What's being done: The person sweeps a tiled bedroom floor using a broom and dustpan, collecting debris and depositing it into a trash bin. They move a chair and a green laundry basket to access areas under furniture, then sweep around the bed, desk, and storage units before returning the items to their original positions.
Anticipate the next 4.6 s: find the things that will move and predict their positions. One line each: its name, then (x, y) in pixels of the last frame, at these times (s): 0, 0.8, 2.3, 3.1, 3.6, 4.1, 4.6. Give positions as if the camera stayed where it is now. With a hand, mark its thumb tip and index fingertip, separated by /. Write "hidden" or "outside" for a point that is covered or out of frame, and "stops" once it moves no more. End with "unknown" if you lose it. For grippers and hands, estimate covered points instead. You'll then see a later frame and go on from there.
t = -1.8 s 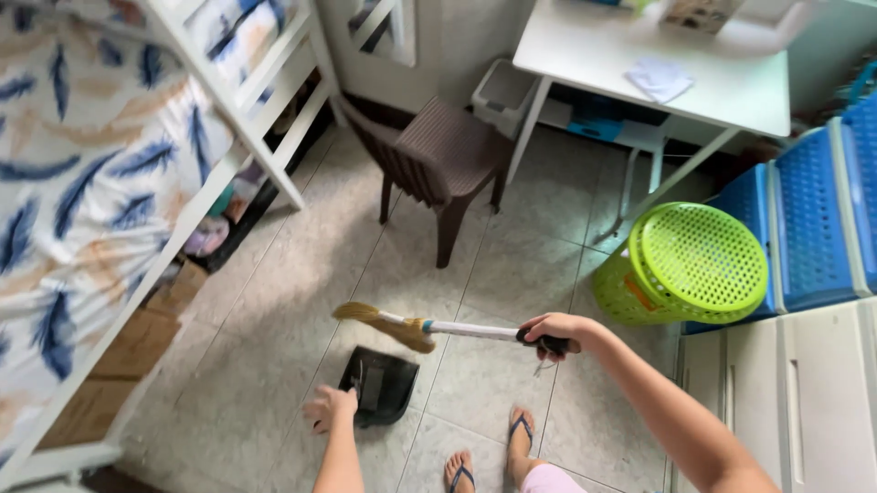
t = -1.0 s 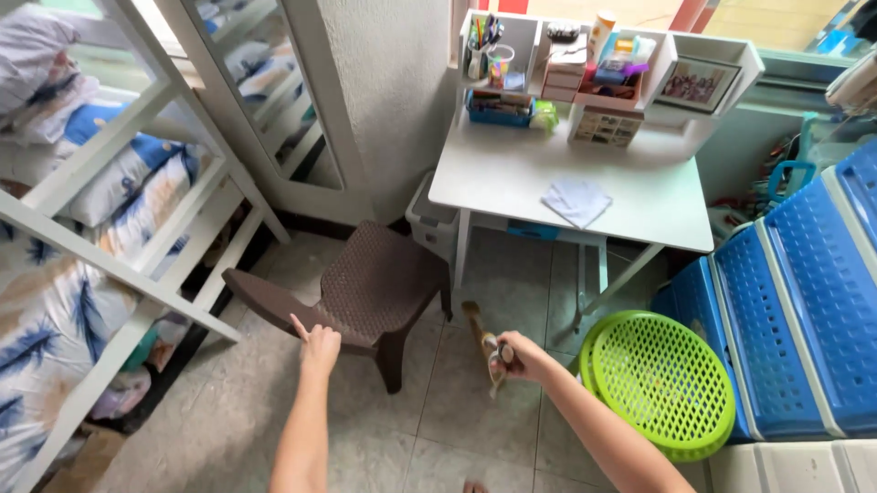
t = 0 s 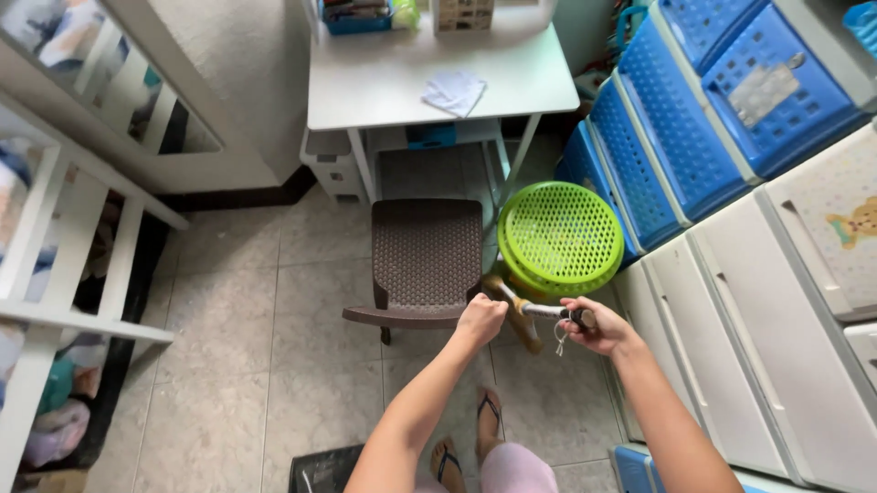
straw broom with white handle: (522, 307) (571, 258) (651, 301) (608, 321) (488, 304) (517, 241) (604, 140)
brown plastic chair: (425, 267) (453, 205) (440, 179) stops
green lidded laundry basket: (559, 241) (559, 241) (547, 233) (484, 321) (373, 346) (353, 315) (343, 316)
left hand: (496, 312)/(499, 313) (507, 226)/(508, 224) (564, 270)/(550, 288) (476, 362)/(466, 374) (385, 386)/(384, 389) (417, 292)/(402, 325) (590, 190)/(590, 167)
right hand: (567, 305)/(560, 301) (610, 241)/(603, 255) (715, 286)/(693, 288) (618, 330)/(617, 330) (520, 325)/(519, 322) (562, 250)/(559, 254) (633, 183)/(634, 185)

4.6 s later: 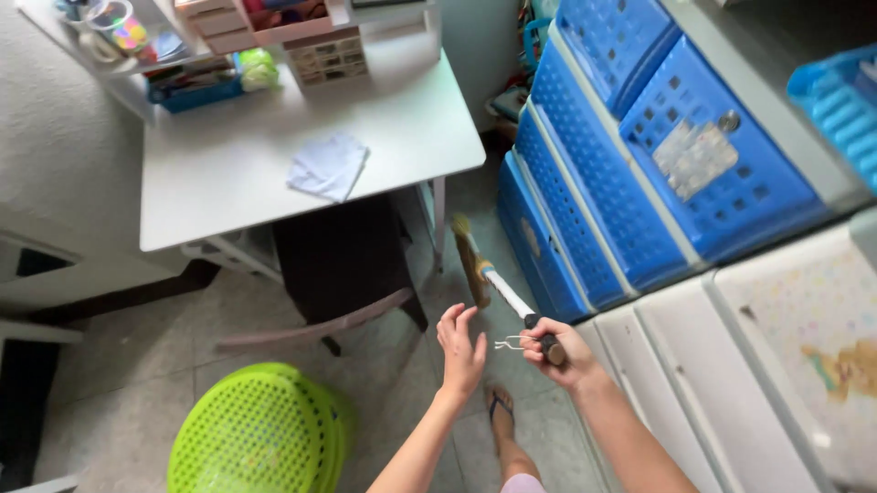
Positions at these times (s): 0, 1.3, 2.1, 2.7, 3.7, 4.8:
straw broom with white handle: (488, 271) (511, 306) (528, 331) (511, 354) (499, 343) (460, 368)
small blue bead: (488, 297) (488, 297) (488, 297) (488, 297) (505, 359) (297, 366)
left hand: (482, 339)/(474, 312) (489, 392)/(481, 385) (482, 491)/(475, 480) (500, 389)/(496, 381) (501, 355)/(501, 351) (300, 369)/(296, 375)
right hand: (531, 335)/(535, 332) (561, 368)/(561, 355) (584, 414)/(585, 390) (549, 381)/(552, 356) (540, 341)/(543, 338) (468, 285)/(479, 276)

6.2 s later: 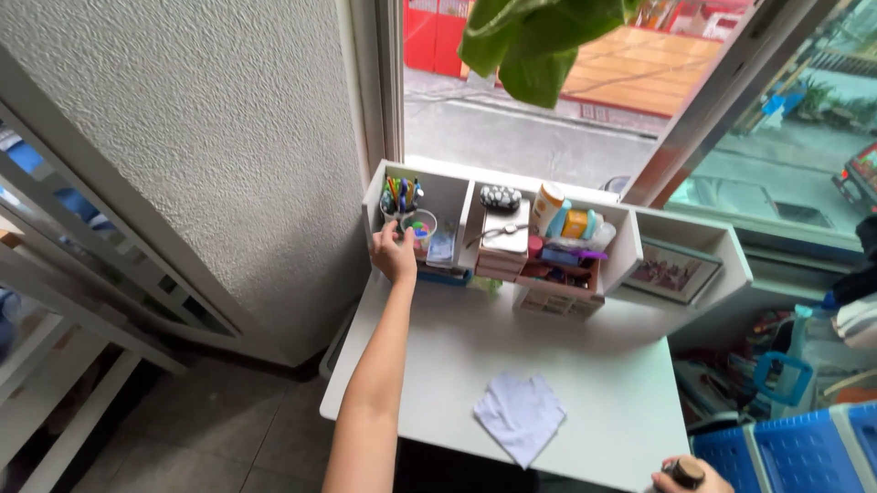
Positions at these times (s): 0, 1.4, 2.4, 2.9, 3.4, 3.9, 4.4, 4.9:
straw broom with white handle: (685, 474) outside outside outside outside outside outside outside
left hand: (409, 231)/(396, 225) outside outside outside outside outside outside outside
right hand: (650, 480)/(669, 460) outside outside outside outside outside unknown

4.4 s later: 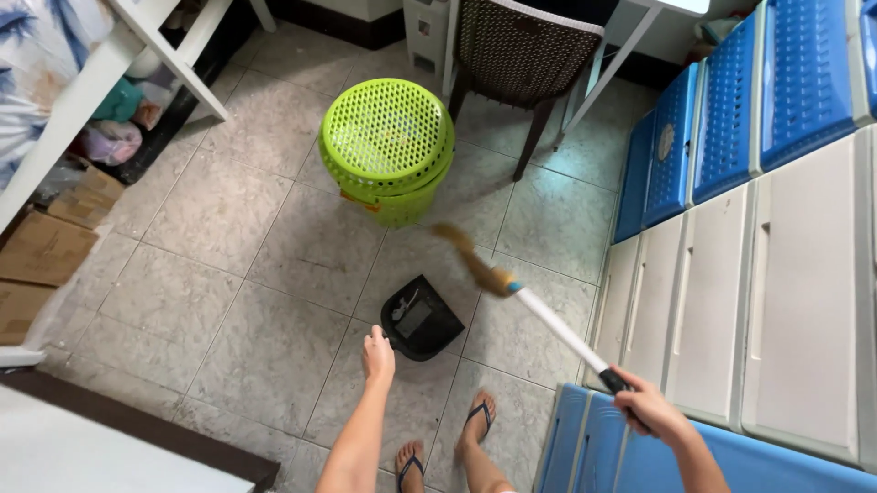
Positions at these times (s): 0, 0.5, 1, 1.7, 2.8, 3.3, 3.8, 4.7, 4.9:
straw broom with white handle: (515, 288) (456, 310) (476, 336) (478, 405) outside outside outside outside outside
black long-handled dustpan: (418, 319) (350, 359) (361, 364) (410, 395) outside outside outside outside outside
left hand: (384, 341)/(381, 338) (323, 369)/(334, 374) (334, 374)/(332, 369) (373, 389)/(381, 380) outside outside outside outside outside
right hand: (618, 404)/(610, 367) (492, 379)/(484, 363) (573, 482)/(568, 434) outside/(525, 475) outside outside outside outside outside

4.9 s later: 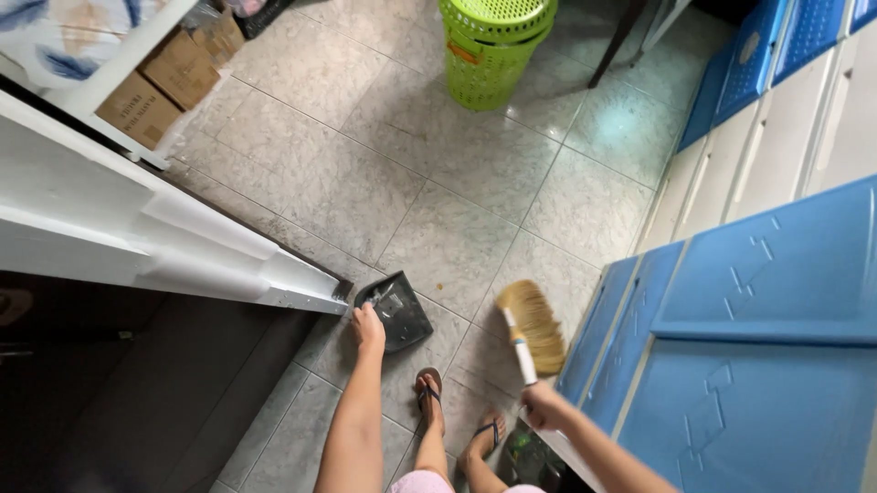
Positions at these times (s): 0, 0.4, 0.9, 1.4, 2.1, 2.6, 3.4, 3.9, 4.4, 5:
straw broom with white handle: (521, 342) (434, 321) (547, 205) (452, 219) (433, 111) (402, 127) (328, 153) (320, 110) (251, 135) (291, 183)
black long-handled dustpan: (396, 312) (386, 319) (393, 270) (401, 232) (366, 187) (359, 191) (333, 207) (322, 205) (314, 209) (325, 219)
left hand: (365, 315)/(370, 309) (354, 321)/(358, 311) (361, 286)/(358, 281) (369, 246)/(365, 244) (352, 211)/(345, 214) (347, 214)/(345, 218) (346, 230)/(344, 237) (346, 228)/(343, 235) (338, 210)/(338, 221) (353, 223)/(352, 232)
right hand: (526, 404)/(527, 393) (511, 394)/(499, 367) (571, 283)/(569, 270) (515, 281)/(512, 263) (478, 159)/(470, 150) (512, 141)/(495, 128) (397, 169)/(386, 164) (418, 119)/(408, 110) (316, 164)/(307, 152) (360, 166)/(343, 171)

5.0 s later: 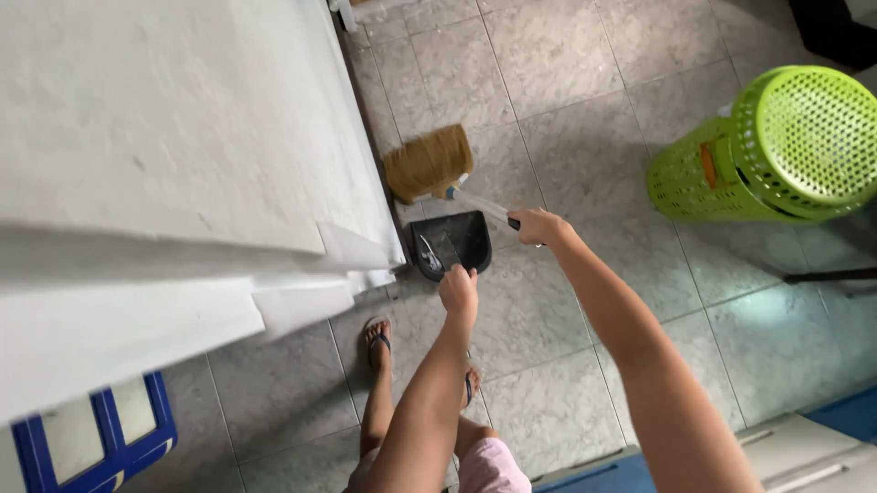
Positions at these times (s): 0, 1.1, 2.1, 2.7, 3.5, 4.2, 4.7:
straw broom with white handle: (451, 192) (464, 292) (512, 369) (448, 445) (399, 461) (328, 449) (419, 418)
black long-handled dustpan: (451, 245) (415, 356) (355, 391) (354, 394) (319, 399) (312, 405) (301, 406)
left hand: (472, 272)/(464, 279) (392, 403)/(382, 403) (327, 411)/(325, 407) (305, 413)/(308, 410) (267, 410)/(270, 405) (278, 399)/(283, 397) (264, 411)/(271, 409)
right hand: (530, 237)/(508, 219) (512, 384)/(512, 350) (507, 455)/(515, 427) outside outside outside outside

